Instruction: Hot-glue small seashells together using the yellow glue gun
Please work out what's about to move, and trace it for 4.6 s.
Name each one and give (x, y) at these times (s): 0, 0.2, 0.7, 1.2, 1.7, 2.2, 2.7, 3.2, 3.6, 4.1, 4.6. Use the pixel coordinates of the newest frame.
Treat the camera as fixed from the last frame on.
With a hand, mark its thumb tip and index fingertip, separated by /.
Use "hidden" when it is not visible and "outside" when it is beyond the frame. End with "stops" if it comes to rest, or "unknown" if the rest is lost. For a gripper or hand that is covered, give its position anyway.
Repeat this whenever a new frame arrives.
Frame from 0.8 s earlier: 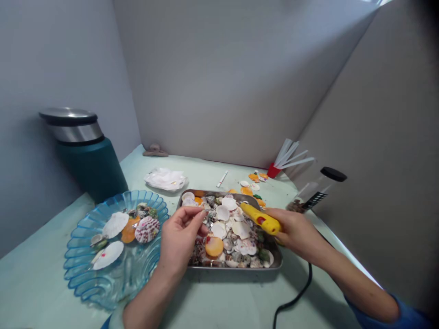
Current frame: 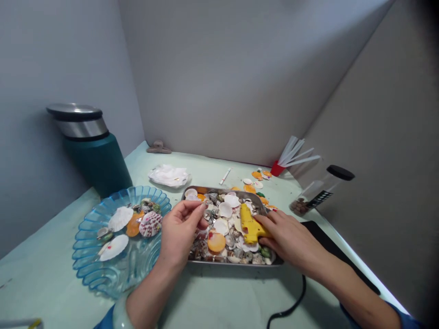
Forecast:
yellow hot glue gun: (251, 226) (251, 225) (266, 225) (266, 225) (266, 225) (266, 225) (266, 225) (266, 225) (266, 225) (266, 225) (252, 226)
small grayish seashell: (206, 206) (205, 204) (198, 200) (202, 201) (211, 207) (218, 211) (219, 212) (219, 212) (223, 211) (221, 213) (210, 210)
small round white seashell: hidden hidden hidden (219, 218) (222, 219) (224, 217) (225, 219) (227, 217) (227, 217) (218, 216) (208, 206)
left hand: (207, 205)/(203, 206) (205, 204)/(202, 205) (199, 201)/(196, 200) (201, 203)/(199, 202) (213, 210)/(211, 208) (213, 217)/(216, 213) (212, 220)/(221, 217) (212, 220)/(222, 205) (225, 218)/(224, 213) (219, 211)/(222, 210) (211, 211)/(210, 202)
right hand: (263, 236)/(255, 220) (260, 231)/(255, 218) (217, 210)/(214, 211) (218, 219)/(216, 216) (223, 224)/(221, 222) (224, 223)/(222, 218) (226, 223)/(222, 221) (229, 220)/(224, 217) (229, 221)/(227, 211) (230, 225)/(230, 211) (266, 233)/(258, 222)

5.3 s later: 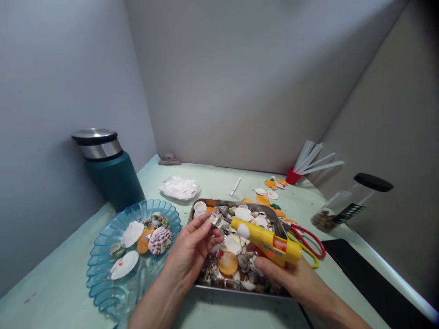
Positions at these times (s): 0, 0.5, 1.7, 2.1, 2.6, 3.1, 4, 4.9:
yellow hot glue gun: (266, 240) (257, 243) (266, 255) (266, 255) (266, 255) (269, 254) (274, 237) (274, 231)
right hand: (254, 260)/(246, 251) (252, 259)/(251, 255) (254, 264)/(259, 270) (254, 263)/(260, 271) (255, 263)/(260, 271) (256, 263)/(260, 271) (267, 247)/(267, 249) (289, 225)/(286, 227)

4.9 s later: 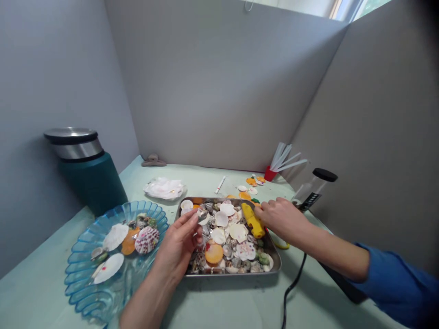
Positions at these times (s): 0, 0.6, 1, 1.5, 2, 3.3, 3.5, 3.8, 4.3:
yellow hot glue gun: (252, 220) (254, 217) (255, 218) (248, 227) stops
right hand: (265, 214)/(262, 216) (267, 213)/(265, 212) (265, 212)/(264, 213) (257, 230)/(252, 232) (236, 246)/(232, 242) (236, 243)/(232, 243) (236, 244)/(232, 243) (236, 246)/(232, 244) (236, 242)/(232, 241)

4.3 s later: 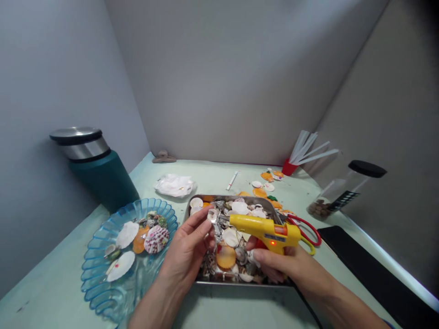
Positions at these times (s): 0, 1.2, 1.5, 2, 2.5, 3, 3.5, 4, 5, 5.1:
yellow hot glue gun: (265, 232) (262, 250) stops
left hand: (212, 221)/(211, 206) (213, 220)/(213, 206) (212, 220)/(214, 207) (211, 217)/(216, 212) (210, 217)/(214, 217) (209, 217)/(215, 215) (211, 217)/(215, 210) (211, 219)/(214, 208) (210, 218)/(214, 211) (210, 218)/(214, 211)
right hand: (251, 251)/(246, 248) (255, 261)/(258, 264) (254, 260)/(255, 260) (254, 258)/(253, 259) (256, 261)/(252, 257) stops

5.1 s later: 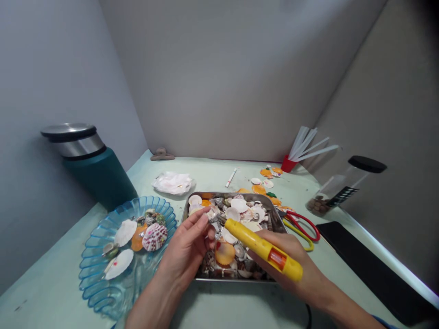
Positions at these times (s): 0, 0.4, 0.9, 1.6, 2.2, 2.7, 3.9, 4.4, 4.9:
yellow hot glue gun: (262, 249) (263, 250) (262, 250) (262, 248) (264, 250) (274, 212) (263, 246) (263, 245) (262, 250)
small grayish seashell: (213, 220) (214, 220) (215, 220) (215, 221) (213, 220) (226, 247) (215, 219) stops
small round white seashell: (211, 215) (212, 215) (212, 216) (212, 215) (211, 215) (227, 239) (212, 215) stops
left hand: (209, 215)/(212, 209) (210, 216)/(211, 208) (211, 218)/(212, 205) (211, 216)/(215, 206) (208, 215)/(217, 205) (220, 232)/(238, 222) (212, 219)/(211, 206) (214, 222)/(212, 210) (213, 218)/(215, 209)
right hand: (253, 258)/(251, 255) (255, 259)/(251, 256) (254, 258)/(252, 255) (255, 255)/(252, 256) (254, 260)/(254, 256) (251, 230)/(253, 219) (250, 254)/(257, 259) (250, 256)/(256, 259) (254, 259)/(256, 262)

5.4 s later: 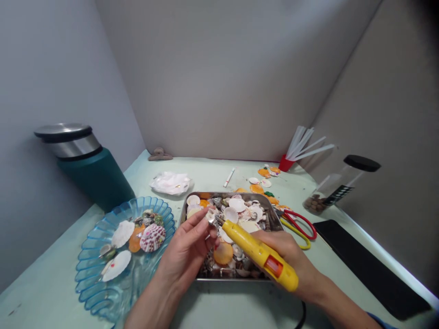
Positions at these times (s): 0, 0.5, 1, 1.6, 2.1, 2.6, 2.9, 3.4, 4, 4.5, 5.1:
left hand: (210, 220)/(211, 209) (209, 218)/(211, 209) (209, 219)/(212, 207) (209, 218)/(213, 208) (209, 216)/(211, 217) (208, 216)/(213, 215) (209, 217)/(215, 217) (208, 216)/(216, 217) (209, 216)/(215, 216) (209, 214)/(213, 215) (207, 214)/(218, 214)
right hand: (251, 264)/(253, 262) (250, 267)/(250, 261) (252, 261)/(251, 260) (252, 257)/(254, 261) (253, 256)/(252, 257) (253, 256)/(255, 258) (251, 255)/(255, 257) (250, 256)/(255, 258) (251, 256)/(255, 257) (252, 258)/(251, 259) (252, 261)/(255, 265)

